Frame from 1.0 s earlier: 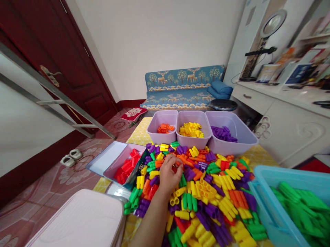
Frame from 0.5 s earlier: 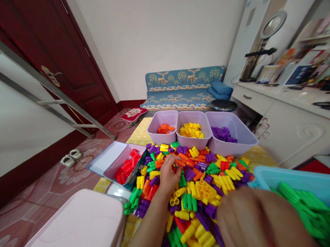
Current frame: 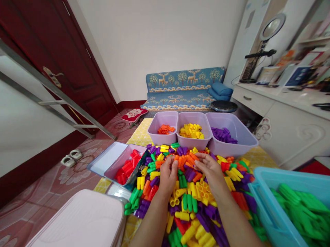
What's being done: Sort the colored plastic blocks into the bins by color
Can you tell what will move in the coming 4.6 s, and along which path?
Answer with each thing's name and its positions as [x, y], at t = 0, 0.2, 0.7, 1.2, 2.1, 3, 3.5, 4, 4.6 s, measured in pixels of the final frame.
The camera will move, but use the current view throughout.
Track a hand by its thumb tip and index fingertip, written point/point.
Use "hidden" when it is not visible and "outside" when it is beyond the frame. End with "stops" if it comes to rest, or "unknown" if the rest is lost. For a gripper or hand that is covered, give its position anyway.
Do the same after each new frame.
orange plastic block: [180, 161] [180, 160] [177, 158] [175, 155] hidden hidden hidden hidden hidden
orange plastic block: [191, 160] [190, 160] [190, 161] [188, 171] [188, 171] hidden hidden hidden hidden
green plastic block: hidden hidden hidden hidden hidden [179, 161] [193, 159] [276, 164] hidden
left hand: [177, 160]/[179, 162] [178, 161]/[180, 161] [179, 161]/[180, 160] [176, 158]/[172, 152] [176, 157]/[177, 149] [180, 163]/[179, 156] [184, 166]/[184, 156] [184, 167]/[187, 164] [193, 177]/[190, 163]
right hand: [194, 160]/[196, 156] [192, 160]/[192, 156] [191, 162]/[190, 159] [189, 171]/[187, 166] [190, 169]/[187, 165] [190, 165]/[189, 159] [197, 160]/[197, 159] [268, 163]/[260, 156] [202, 162]/[201, 156]

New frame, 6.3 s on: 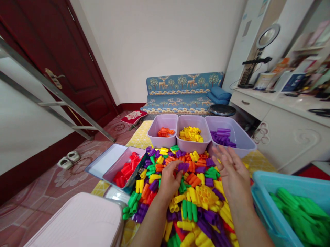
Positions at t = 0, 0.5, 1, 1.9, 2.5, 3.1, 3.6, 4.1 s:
purple plastic block: [183, 167] [187, 168] [191, 176] hidden hidden hidden hidden hidden
orange plastic block: hidden hidden hidden [186, 171] [187, 165] [186, 168] [186, 166] [176, 154]
left hand: [180, 171]/[183, 162] [182, 170]/[183, 163] [181, 167]/[183, 174] [182, 176]/[183, 162] [183, 172]/[184, 163] [187, 173]/[186, 171] [186, 171]/[186, 171] [174, 156]/[174, 155]
right hand: [222, 156]/[226, 147] [189, 170]/[188, 164] [193, 171]/[190, 169] [192, 175]/[185, 164] [191, 169]/[189, 160] [190, 172]/[188, 164] [190, 170]/[189, 162] [190, 171]/[188, 165]

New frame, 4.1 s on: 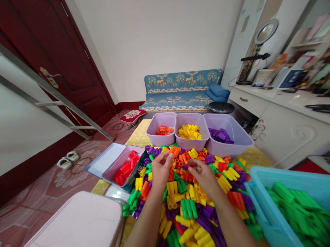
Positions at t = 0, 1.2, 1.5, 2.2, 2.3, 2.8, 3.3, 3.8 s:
orange plastic block: hidden [178, 169] [177, 164] [181, 165] [181, 165] [183, 166] [190, 163] [188, 170]
left hand: [173, 154]/[173, 153] [172, 176]/[180, 163] [180, 166]/[177, 155] [183, 169]/[183, 158] [184, 171]/[183, 161] [185, 170]/[185, 165] [180, 164]/[182, 164] [177, 170]/[176, 156]
right hand: [189, 168]/[187, 162] [186, 179]/[182, 165] [186, 177]/[182, 162] [185, 170]/[184, 161] [185, 169]/[183, 163] [187, 168]/[185, 168] [193, 162]/[192, 158] [191, 167]/[190, 161]

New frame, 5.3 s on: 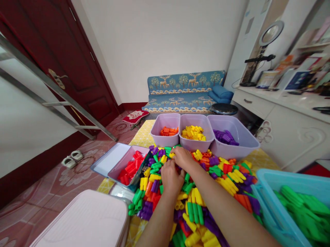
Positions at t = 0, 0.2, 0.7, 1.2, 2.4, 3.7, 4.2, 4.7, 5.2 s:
yellow plastic block: [172, 154] [179, 154] [197, 162] hidden hidden hidden hidden hidden hidden
left hand: [181, 169]/[178, 165] [183, 169]/[179, 164] [184, 170]/[182, 163] [184, 170]/[182, 163] [179, 164]/[176, 157] [181, 165]/[184, 168] [187, 174]/[188, 161] [182, 169]/[184, 164] [184, 173]/[186, 160]
right hand: [175, 156]/[171, 153] [181, 153]/[179, 151] [199, 160]/[197, 159] [209, 149]/[211, 141] [215, 167]/[217, 158] [201, 166]/[197, 155] [197, 168]/[195, 160] [201, 162]/[198, 159] [203, 160]/[201, 152]

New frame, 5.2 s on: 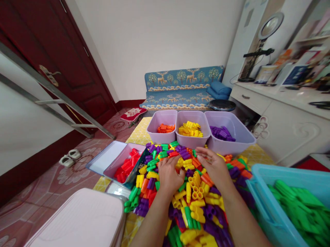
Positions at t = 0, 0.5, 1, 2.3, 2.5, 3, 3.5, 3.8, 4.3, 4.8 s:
yellow plastic block: [188, 165] [189, 166] [184, 164] [181, 160] hidden hidden hidden hidden hidden hidden
left hand: [180, 170]/[182, 157] [181, 166]/[182, 162] [181, 170]/[183, 158] [178, 161]/[180, 158] [176, 160]/[179, 155] [180, 167]/[184, 162] [181, 166]/[184, 164] [181, 166]/[184, 164] [182, 165]/[183, 164] [183, 167]/[184, 163]
right hand: [199, 157]/[197, 149] [193, 165]/[189, 161] [188, 167]/[186, 162] [189, 159]/[188, 152] [196, 158]/[194, 150] [197, 163]/[193, 159] [197, 164]/[194, 157] [196, 162]/[193, 156] [212, 148]/[216, 140] [194, 167]/[190, 159]

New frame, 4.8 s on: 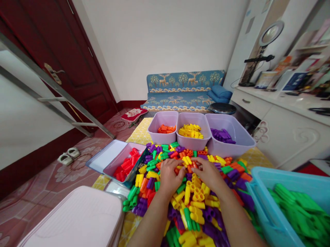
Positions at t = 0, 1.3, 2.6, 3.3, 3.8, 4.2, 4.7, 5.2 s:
orange plastic block: hidden hidden [189, 161] [193, 161] [183, 162] [178, 167] hidden hidden
orange plastic block: hidden hidden hidden hidden hidden hidden [193, 166] [180, 167]
left hand: [183, 167]/[184, 164] [173, 161]/[175, 154] [182, 169]/[185, 158] [176, 160]/[174, 156] [179, 161]/[180, 156] [164, 157]/[168, 154] [183, 166]/[182, 159] [182, 170]/[185, 160]
right hand: [194, 168]/[190, 160] [186, 170]/[184, 168] [188, 168]/[185, 155] [190, 160]/[188, 156] [182, 164]/[181, 155] [180, 163]/[175, 162] [195, 159]/[194, 154] [191, 168]/[187, 157]

